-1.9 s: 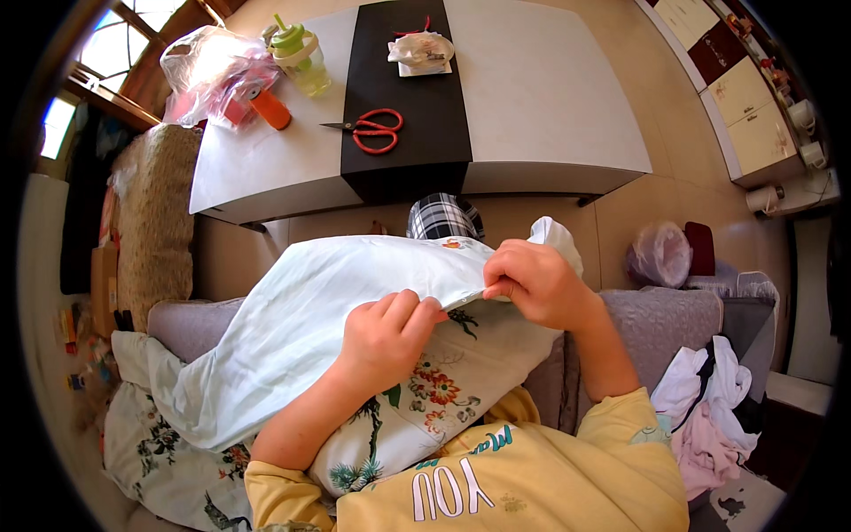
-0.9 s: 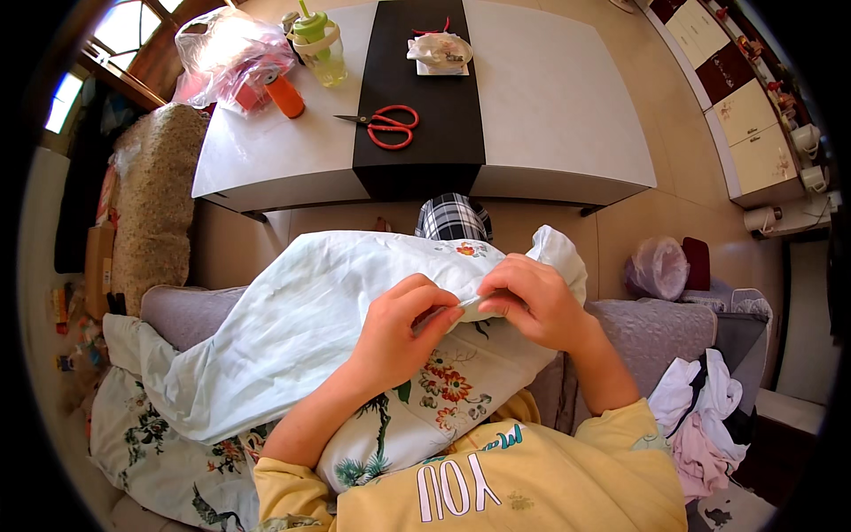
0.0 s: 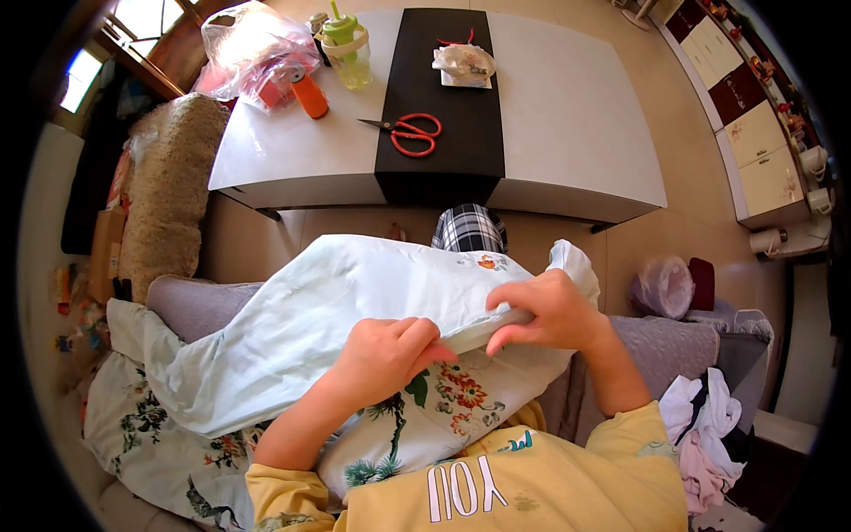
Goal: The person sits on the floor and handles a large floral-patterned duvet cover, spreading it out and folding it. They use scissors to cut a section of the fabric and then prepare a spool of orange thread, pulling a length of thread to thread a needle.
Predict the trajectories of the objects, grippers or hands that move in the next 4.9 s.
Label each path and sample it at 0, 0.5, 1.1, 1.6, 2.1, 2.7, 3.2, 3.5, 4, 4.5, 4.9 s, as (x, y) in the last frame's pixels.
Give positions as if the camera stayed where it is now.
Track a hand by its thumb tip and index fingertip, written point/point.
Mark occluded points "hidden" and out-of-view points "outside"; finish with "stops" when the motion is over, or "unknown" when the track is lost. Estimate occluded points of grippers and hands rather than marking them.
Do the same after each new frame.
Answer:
floral duvet cover: (319, 339) (336, 357) (284, 365) (286, 364) (334, 366) (338, 358) (322, 356) (314, 374) (262, 402) (254, 411) (263, 398)
left hand: (436, 349)/(429, 345) (362, 331)/(350, 320) (356, 353)/(348, 349) (371, 353)/(374, 336) (339, 353)/(338, 343) (331, 344)/(313, 352) (326, 380)/(322, 373) (303, 403)/(307, 386) (255, 416)/(253, 418) (231, 422)/(224, 404) (187, 437)/(185, 435)
right hand: (493, 335)/(501, 312) (501, 265)/(502, 253) (495, 296)/(492, 276) (495, 293)/(489, 280) (486, 285)/(491, 277) (483, 276)/(490, 278) (492, 313)/(494, 298) (527, 321)/(528, 323) (512, 304)/(490, 301) (523, 282)/(494, 286) (526, 267)/(499, 268)

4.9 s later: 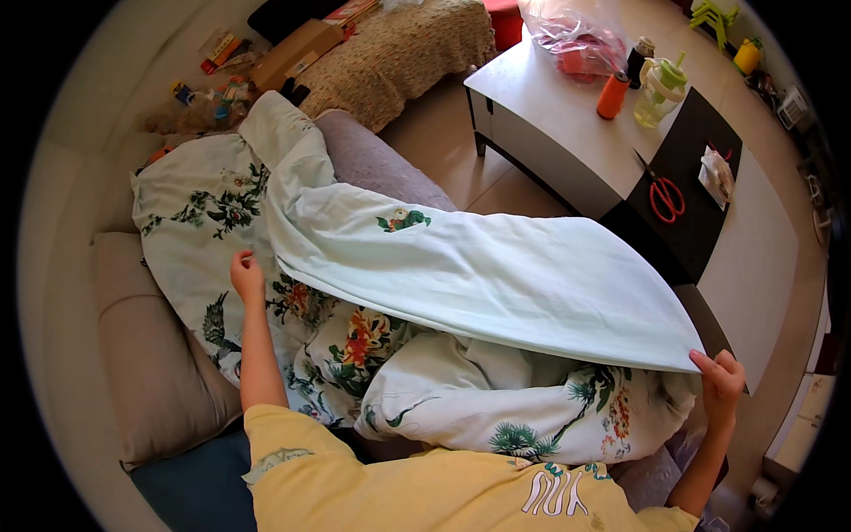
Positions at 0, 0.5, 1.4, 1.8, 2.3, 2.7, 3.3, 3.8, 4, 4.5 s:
floral duvet cover: (406, 293) (401, 288) (400, 289) (404, 291) (403, 292) (403, 292) (402, 292) (405, 291) (408, 288) (487, 293)
left hand: (256, 256)/(255, 252) (278, 245)/(279, 250) (271, 246)/(277, 248) (292, 251)/(297, 263) (288, 251)/(293, 261) (281, 256)/(287, 264) (284, 255)/(287, 264) (274, 253)/(276, 261) (282, 255)/(284, 262) (237, 205)/(245, 205)
right hand: (701, 365)/(696, 353) (700, 368)/(694, 356) (683, 384)/(680, 370) stops

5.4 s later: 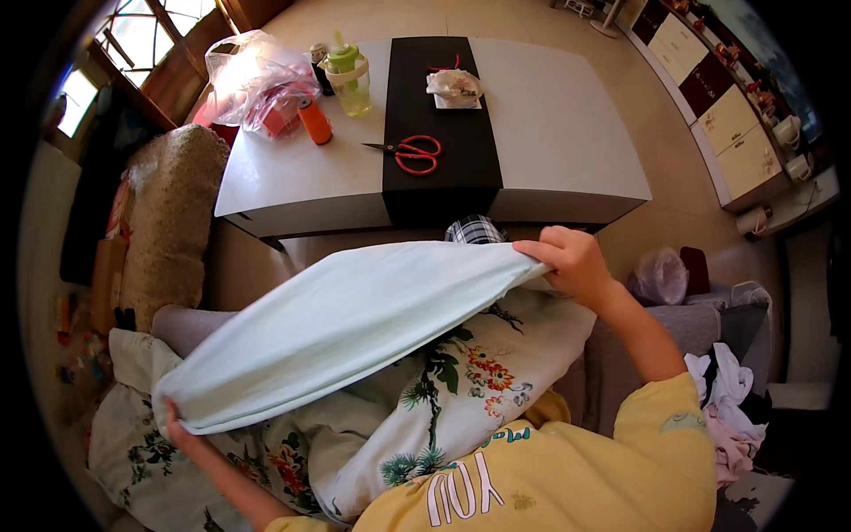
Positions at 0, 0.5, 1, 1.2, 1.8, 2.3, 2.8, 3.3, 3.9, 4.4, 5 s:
floral duvet cover: (359, 348) (354, 362) (357, 362) (367, 361) (364, 373) (353, 376) (347, 378) (357, 375) (360, 373) (354, 377) (352, 379)
left hand: (169, 399)/(177, 390) (193, 428)/(198, 430) (455, 349)/(453, 315) (457, 328)/(455, 323) (454, 327)/(457, 326) (429, 316)/(437, 304) (428, 339)/(428, 313) (455, 353)/(454, 345) (441, 353)/(441, 325) (455, 354)/(442, 313) (452, 351)/(439, 308)
right hand: (542, 264)/(522, 250) (517, 306)/(511, 297) (503, 309)/(508, 301) (509, 316)/(513, 310) (484, 322)/(484, 325) (487, 323)/(484, 327) (488, 316)/(484, 322) (484, 313)/(480, 319) (472, 341)/(464, 317) (455, 330)/(459, 319) (454, 327)/(458, 317)

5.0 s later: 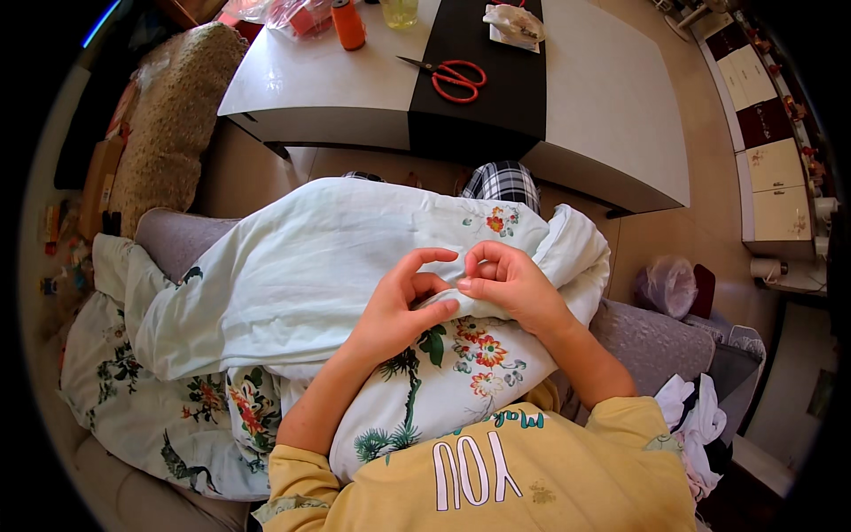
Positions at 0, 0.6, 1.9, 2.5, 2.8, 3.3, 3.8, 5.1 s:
floral duvet cover: (332, 322) (336, 290) (367, 308) (316, 327) (318, 325) (323, 322) stops
red-handled scissors: (447, 76) (447, 76) (328, 244) (379, 378) (383, 375) (385, 373) (384, 380) (410, 325)
left hand: (454, 313)/(451, 258) (433, 244)/(438, 235) (351, 246)/(369, 234) (374, 422)/(437, 384) (374, 418)/(440, 386) (378, 414)/(441, 385) (384, 422)/(438, 389) (426, 351)/(418, 303)
right hand: (463, 285)/(471, 274) (453, 286)/(458, 277) (456, 298)/(450, 285) (463, 259)/(464, 243) (462, 259)/(465, 243) (458, 265)/(460, 251) (453, 274)/(456, 255) (506, 335)/(505, 339)

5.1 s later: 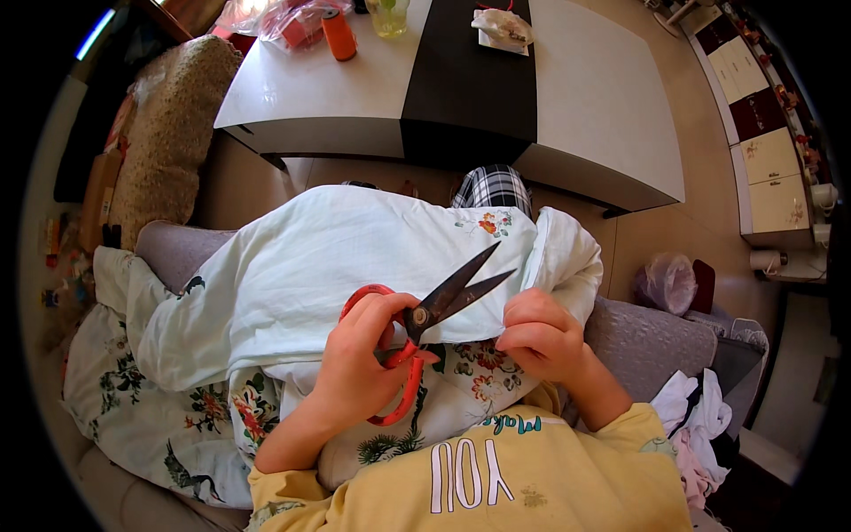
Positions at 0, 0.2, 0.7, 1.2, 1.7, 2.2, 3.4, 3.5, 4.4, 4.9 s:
floral duvet cover: (319, 326) (317, 326) (318, 322) (304, 323) (294, 329) (292, 333) (287, 337) (281, 337) (289, 321) (308, 313)
red-handled scissors: (406, 330) (402, 326) (395, 341) (382, 320) (380, 298) (377, 288) (378, 336) (365, 342) (393, 293) (397, 295)
left hand: (423, 355)/(412, 307) (412, 342)/(402, 306) (409, 350)/(401, 324) (400, 327)/(391, 306) (397, 299)/(382, 277) (400, 292)/(382, 267) (366, 335)/(379, 309) (356, 337)/(369, 312) (405, 320)/(406, 276) (408, 320)/(406, 274)
right hand: (501, 336)/(500, 340) (500, 333)/(499, 335) (511, 314)/(511, 316) (485, 321)/(462, 323) (499, 326)/(487, 324) (494, 330)/(487, 327) (486, 297)/(474, 286) (486, 300)/(476, 287) (476, 272)/(469, 276) (497, 297)/(500, 287)

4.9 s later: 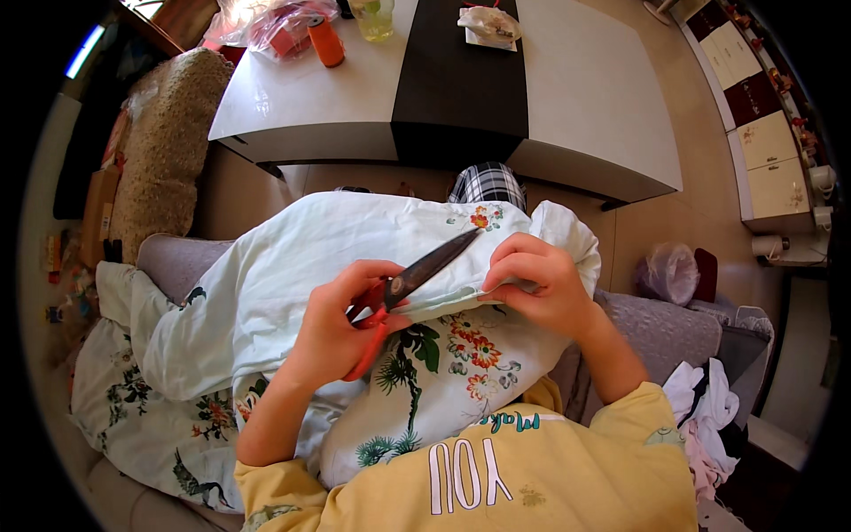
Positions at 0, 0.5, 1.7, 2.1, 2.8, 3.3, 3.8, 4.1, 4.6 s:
floral duvet cover: (303, 319) (372, 294) (379, 269) (386, 262) (344, 272) (298, 242) (341, 232) (337, 232) (341, 215)
red-handled scissors: (388, 298) (412, 381) (383, 317) (380, 311) (377, 119) (440, 80) (437, 67) stops
orange thread spool: (326, 43) (326, 43) (326, 43) (326, 43) (326, 43) (326, 43) (327, 44) (327, 45) (414, 52)
left hand: (403, 322)/(398, 277) (401, 375)/(415, 367) (399, 335)/(391, 307) (394, 334)/(388, 301) (359, 146)/(367, 114) (443, 95)/(428, 81) (356, 34)/(342, 15) (326, 49)/(319, 31) (392, 68)/(383, 31)
right hand: (490, 296)/(493, 285) (549, 279)/(551, 264) (530, 283)/(537, 269) (525, 282)/(529, 259) (438, 329)/(438, 313) (433, 298)/(432, 307) (433, 290)/(436, 301) (432, 291)/(433, 299) (494, 101)/(498, 92)

